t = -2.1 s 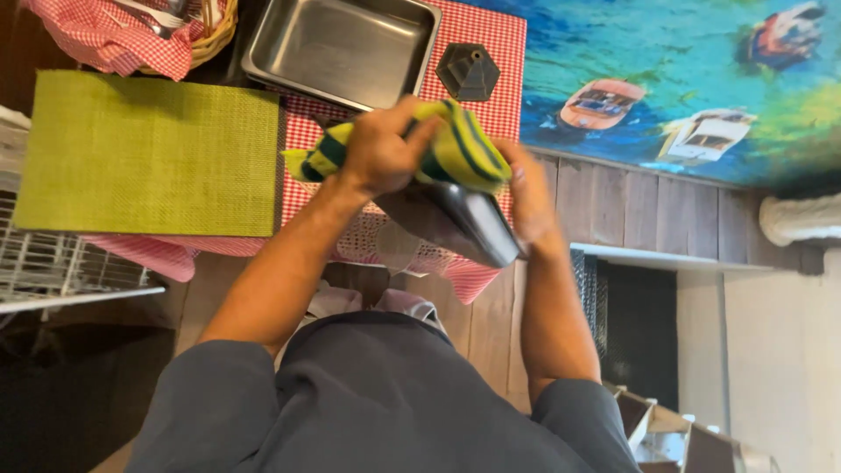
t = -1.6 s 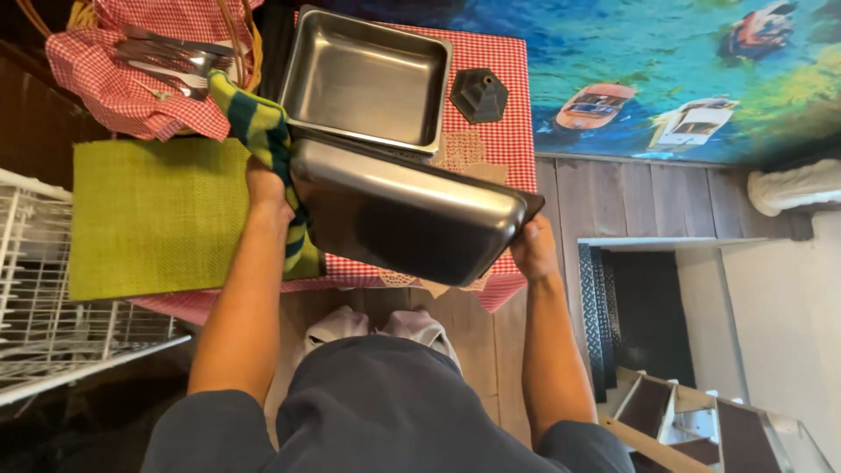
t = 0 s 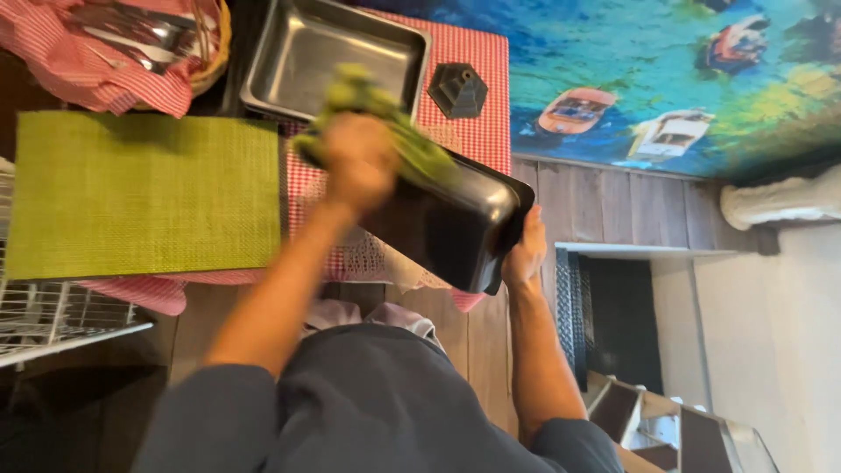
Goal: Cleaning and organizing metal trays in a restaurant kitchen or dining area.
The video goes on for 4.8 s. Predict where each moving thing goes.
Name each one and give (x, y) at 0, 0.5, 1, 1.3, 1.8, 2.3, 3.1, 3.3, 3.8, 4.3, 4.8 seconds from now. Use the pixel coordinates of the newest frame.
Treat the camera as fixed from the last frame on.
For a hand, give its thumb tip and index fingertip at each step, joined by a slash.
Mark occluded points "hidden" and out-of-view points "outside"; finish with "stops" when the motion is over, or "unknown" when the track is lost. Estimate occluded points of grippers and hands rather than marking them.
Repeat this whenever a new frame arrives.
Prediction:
stainless steel tray: (434, 210) (435, 200) (423, 199) (412, 206) (370, 211) (397, 148) (463, 182) (459, 191) (455, 193) (458, 177) (390, 207)
yellow-green striped cloth: (374, 129) (390, 137) (374, 134) (355, 131) (361, 152) (260, 62) (404, 80) (486, 122) (497, 139) (365, 131) (364, 123)
left hand: (390, 143)/(389, 140) (425, 158)/(421, 159) (410, 165)/(407, 157) (387, 164)/(377, 139) (405, 165)/(393, 132) (264, 38)/(275, 15) (403, 90)/(399, 78) (538, 180)/(549, 152) (553, 202)/(568, 181) (364, 132)/(358, 93) (367, 123)/(376, 134)
right hand: (540, 208)/(515, 204) (539, 199)/(513, 196) (523, 196)/(495, 200) (514, 187)/(487, 176) (429, 177)/(426, 157) (537, 181)/(494, 153) (544, 183)/(524, 203) (543, 189)/(534, 179) (541, 198)/(546, 182) (545, 202)/(517, 209) (462, 236)/(441, 210)

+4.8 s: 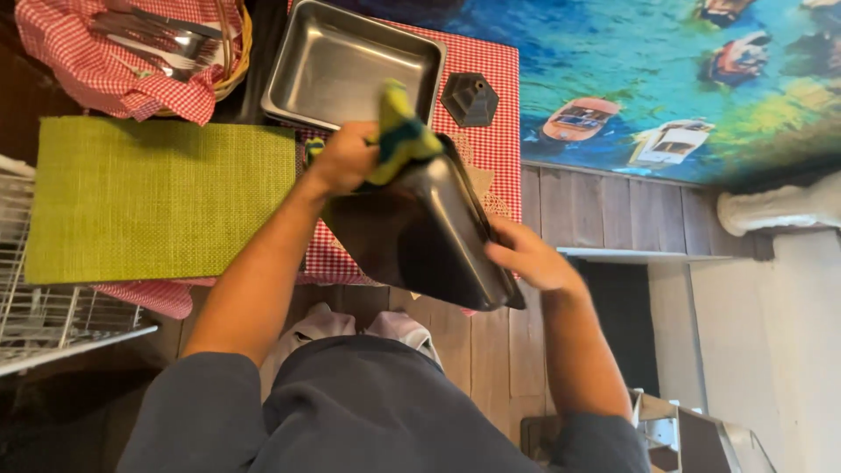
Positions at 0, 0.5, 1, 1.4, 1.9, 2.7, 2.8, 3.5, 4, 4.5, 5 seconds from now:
stainless steel tray: (418, 223) (412, 234) (437, 243) (445, 244) (455, 243) (450, 236) (451, 235) (455, 239) (455, 246) stops
yellow-green striped cloth: (394, 142) (280, 108) (396, 186) (397, 210) (413, 185) (403, 255) (403, 242) (430, 245) (409, 211) (432, 188) (487, 196)
left hand: (398, 142)/(404, 152) (262, 110)/(282, 102) (389, 186)/(385, 175) (410, 224)/(404, 206) (439, 186)/(423, 171) (436, 286)/(433, 249) (428, 255)/(411, 234) (452, 273)/(449, 240) (428, 218)/(413, 191) (466, 191)/(445, 181) (510, 219)/(497, 190)
right hand: (490, 252)/(466, 226) (498, 231)/(477, 235) (498, 242)/(481, 241) (507, 237)/(490, 236) (514, 234)/(498, 233) (519, 232)/(499, 231) (518, 234)/(502, 231) (525, 236)/(508, 237) (524, 237)/(505, 239) (526, 229)/(508, 232) (527, 233)/(509, 239)

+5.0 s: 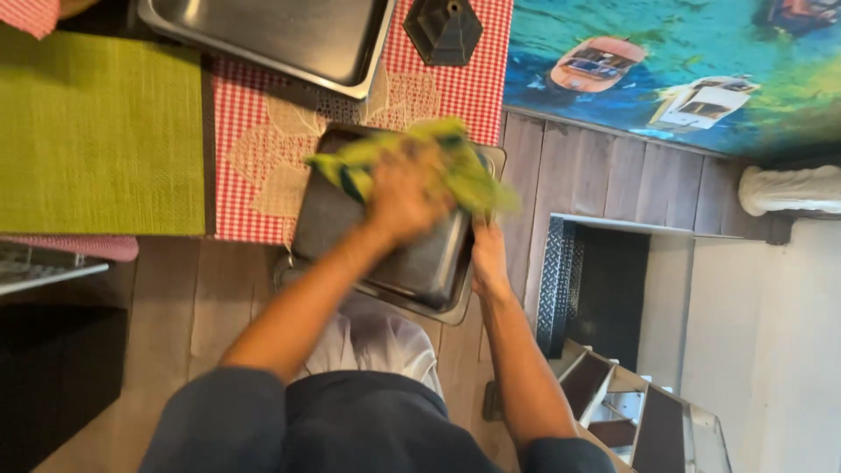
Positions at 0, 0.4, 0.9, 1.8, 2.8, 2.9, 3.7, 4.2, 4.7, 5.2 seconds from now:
stainless steel tray: (392, 221) (387, 219) (384, 219) (372, 218) (348, 221) (361, 235) (364, 165) (355, 137) (378, 144) (428, 145)
yellow-green striped cloth: (420, 164) (396, 149) (419, 192) (377, 229) (316, 253) (302, 204) (218, 14) (216, 18) (360, 64) (416, 183)
left hand: (447, 198)/(435, 158) (435, 173)/(419, 135) (441, 247)/(453, 196) (386, 277)/(402, 228) (300, 296)/(337, 268) (277, 220)/(305, 195) (279, 125)/(280, 118) (278, 83)/(214, 2) (396, 127)/(379, 100) (407, 235)/(447, 196)
right hand: (475, 214)/(454, 217) (470, 213)/(452, 211) (472, 220)/(464, 208) (415, 244)/(436, 244) (427, 240)/(412, 238) (429, 254)/(425, 269) (443, 284)/(497, 244) (408, 220)/(423, 187) (440, 222)/(442, 171) (472, 226)/(475, 183)

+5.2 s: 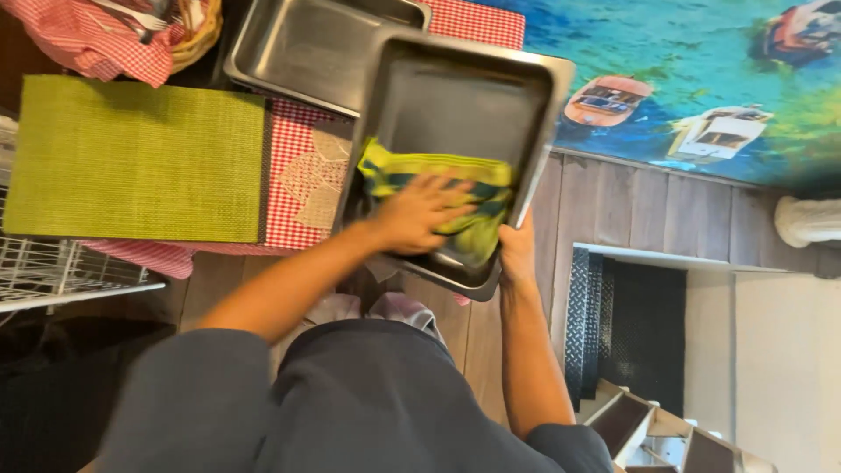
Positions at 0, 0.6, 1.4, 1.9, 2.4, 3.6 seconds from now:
stainless steel tray: (453, 160) (450, 176) (479, 166) (431, 181) (430, 189) (538, 243)
yellow-green striped cloth: (444, 194) (457, 132) (364, 187) (418, 160) (465, 131) (451, 266)
left hand: (437, 239)/(471, 205) (468, 172)/(468, 163) (379, 235)/(378, 215) (456, 189)/(473, 164) (507, 165)/(517, 121) (426, 262)/(436, 253)
right hand: (492, 227)/(494, 191) (500, 244)/(507, 203) (516, 237)/(524, 199) (505, 222)/(486, 210) (507, 230)/(491, 220) (574, 307)/(569, 291)

